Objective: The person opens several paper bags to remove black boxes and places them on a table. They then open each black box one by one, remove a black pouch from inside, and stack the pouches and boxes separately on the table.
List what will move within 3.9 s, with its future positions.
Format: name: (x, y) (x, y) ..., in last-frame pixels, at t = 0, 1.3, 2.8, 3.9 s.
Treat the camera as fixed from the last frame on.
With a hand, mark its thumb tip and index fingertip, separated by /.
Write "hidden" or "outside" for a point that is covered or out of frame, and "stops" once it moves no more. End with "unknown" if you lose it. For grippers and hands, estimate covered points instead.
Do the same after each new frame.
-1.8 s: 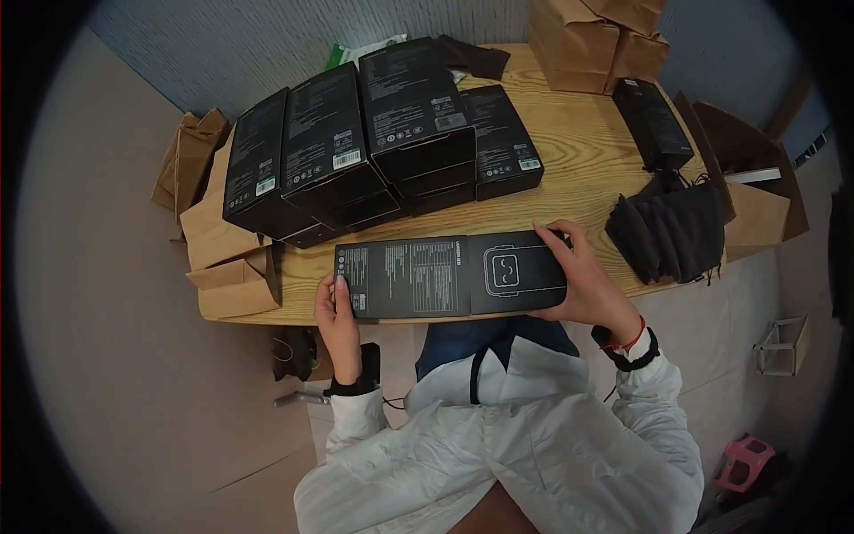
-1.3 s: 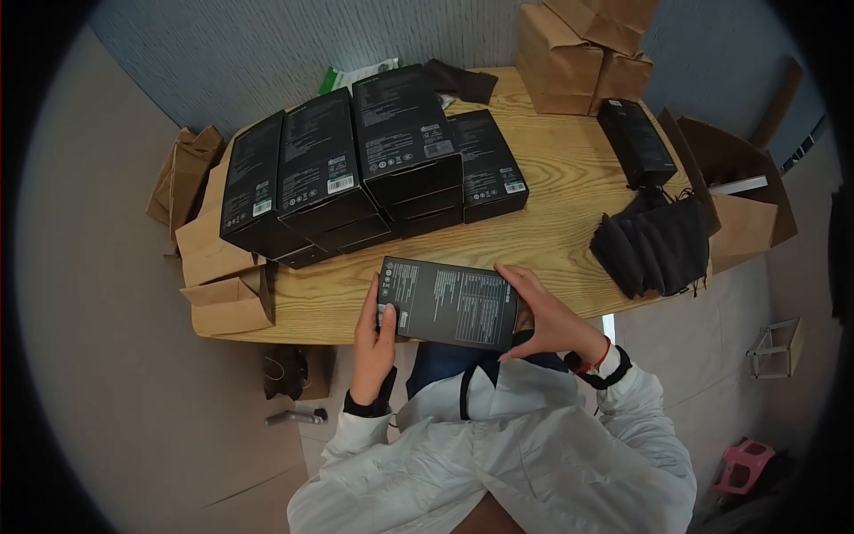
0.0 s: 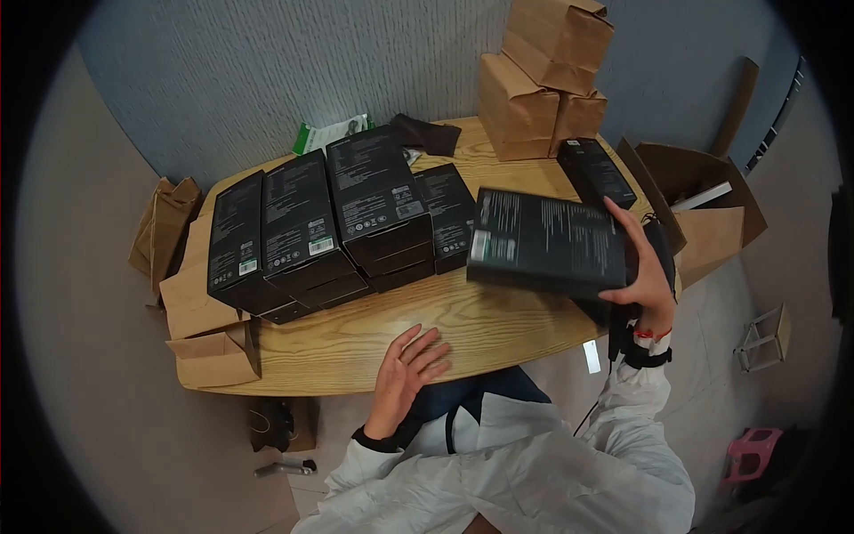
black printed box sleeve: (547, 243) (455, 193) stops
black printed box sleeve: (595, 172) (595, 172) (531, 311) (449, 335)
left hand: (408, 356)/(421, 328) (454, 365)/(452, 342) (406, 358)/(410, 316) (394, 353)/(383, 348)
right hand: (600, 297)/(603, 203) (489, 177)/(493, 164) (595, 345)/(580, 257) (517, 369)/(511, 288)

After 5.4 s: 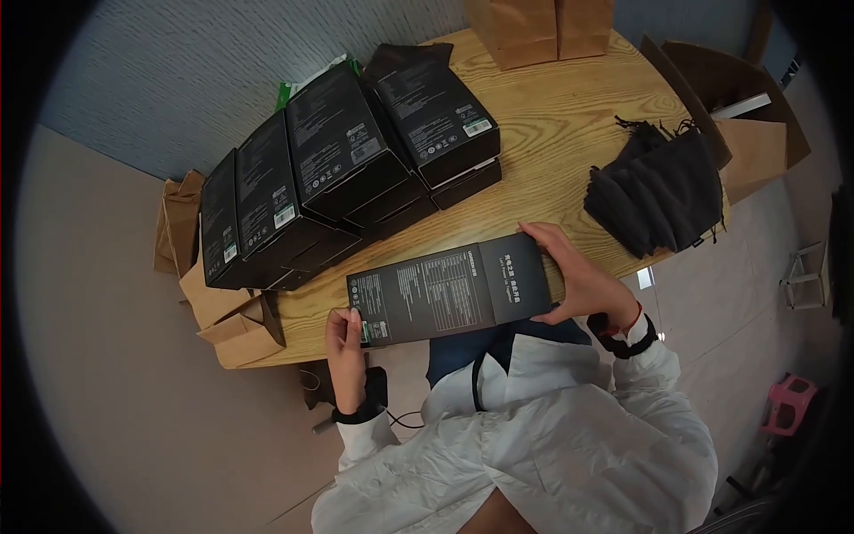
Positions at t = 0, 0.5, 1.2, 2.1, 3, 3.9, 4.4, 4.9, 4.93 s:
black printed box sleeve: (420, 296) (532, 305) (553, 289) (563, 282) (411, 319) (355, 318) stops
black box with robot logo: (516, 278) (514, 206) (461, 256) (444, 316) (502, 273) (476, 290) (484, 285) stops
left hand: (355, 313)/(355, 320) (436, 354)/(428, 315) (449, 307)/(416, 261) (449, 357)/(424, 286) (297, 403)/(299, 303) (311, 329)/(292, 306) (500, 353)/(468, 267) (509, 327)/(485, 251) (509, 327)/(486, 252)
right hand: (538, 316)/(523, 225) (572, 269)/(593, 227) (613, 299)/(609, 265) (615, 278)/(610, 277) (473, 322)/(469, 320) (537, 320)/(508, 235) (539, 319)/(525, 211) (543, 324)/(544, 210) (544, 324)/(544, 210)

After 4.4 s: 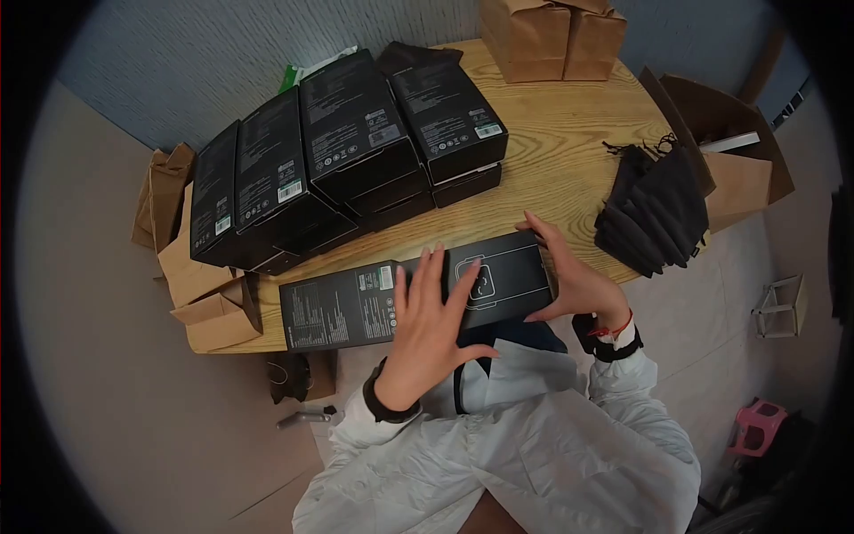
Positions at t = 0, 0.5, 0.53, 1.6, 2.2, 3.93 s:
left hand: (491, 350)/(469, 261) (500, 326)/(485, 249) (500, 326)/(485, 250) (513, 326)/(495, 236) (364, 309)/(354, 286) (356, 301)/(362, 290)
right hand: (529, 320)/(526, 214) (533, 324)/(544, 215) (534, 324)/(545, 215) (542, 327)/(553, 211) (519, 302)/(514, 282) (494, 283)/(485, 273)

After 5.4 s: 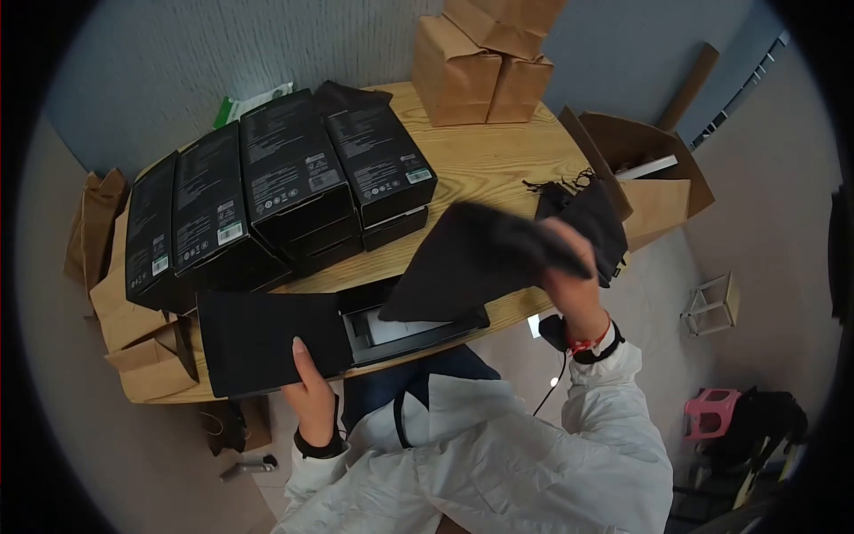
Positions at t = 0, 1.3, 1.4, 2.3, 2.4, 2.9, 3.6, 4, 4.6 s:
black box with robot logo: (407, 323) (405, 314) (403, 314) (415, 307) (412, 309) (408, 311) (403, 316) (411, 304) (408, 301)
black drawstring pouch: (474, 260) (567, 205) stops
left hand: (296, 345)/(297, 333) (344, 352)/(329, 333) (355, 357)/(336, 323) (389, 361)/(383, 327) (390, 362)/(382, 328) (389, 362)/(382, 328) (389, 365)/(380, 329) (306, 365)/(271, 330) (231, 355)/(228, 338)
right hand: (539, 260)/(533, 235) (443, 332)/(423, 289) (442, 323)/(422, 285) (487, 290)/(477, 257) (483, 288)/(473, 258) (472, 301)/(470, 274) (448, 336)/(451, 252) (457, 337)/(436, 264) (454, 340)/(432, 269)

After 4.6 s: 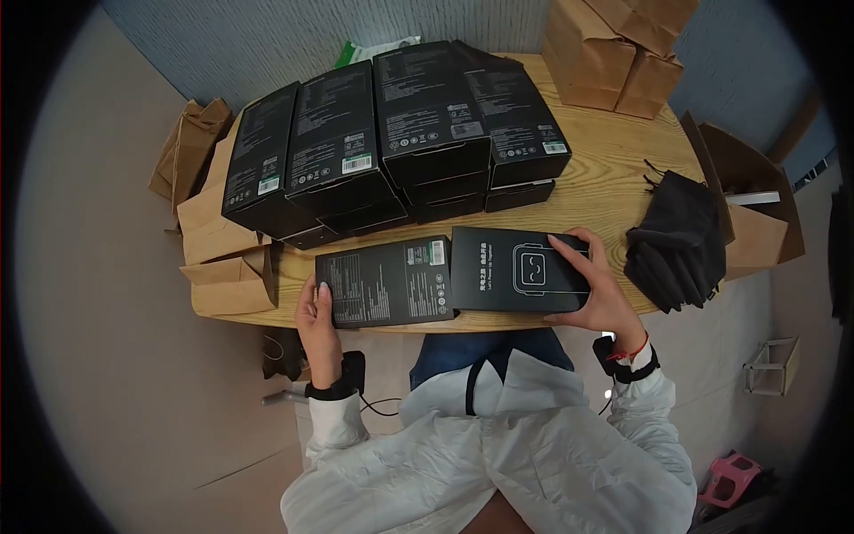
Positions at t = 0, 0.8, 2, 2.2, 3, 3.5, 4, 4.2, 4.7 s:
black printed box sleeve: (384, 282) (459, 297) (527, 82) (521, 89) (529, 93) stops
left hand: (322, 286)/(322, 269) (409, 305)/(379, 263) (441, 308)/(442, 282) (442, 307)/(446, 285) (436, 363)/(446, 357) (372, 360)/(375, 358) (363, 352)/(367, 351) (359, 352)/(363, 352) (348, 352)/(353, 353)
right hand: (554, 320)/(552, 243) (498, 351)/(509, 265) (524, 135)/(600, 89) (514, 158)/(581, 97) (575, 295)/(577, 280) stops

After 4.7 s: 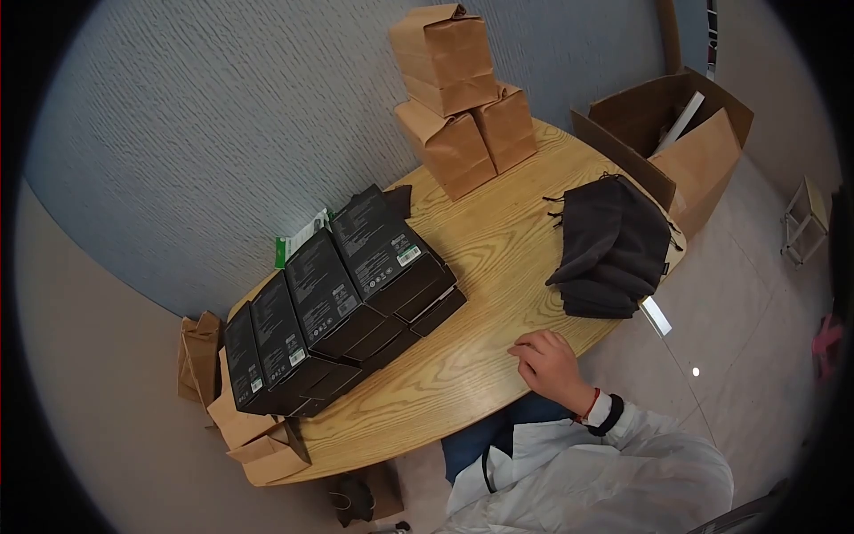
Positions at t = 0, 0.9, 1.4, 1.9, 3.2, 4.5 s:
black plastic tray: hidden hidden (425, 430) (355, 440) (421, 475) hidden
left hand: (383, 480)/(388, 479) outside (400, 472)/(382, 454) (364, 450)/(294, 437) outside/(290, 473) (420, 494)/(434, 476)
right hand: (524, 360)/(516, 352) (505, 382)/(496, 361) (458, 434)/(422, 405) (421, 425)/(404, 281) (448, 461)/(408, 412) (501, 465)/(477, 458)

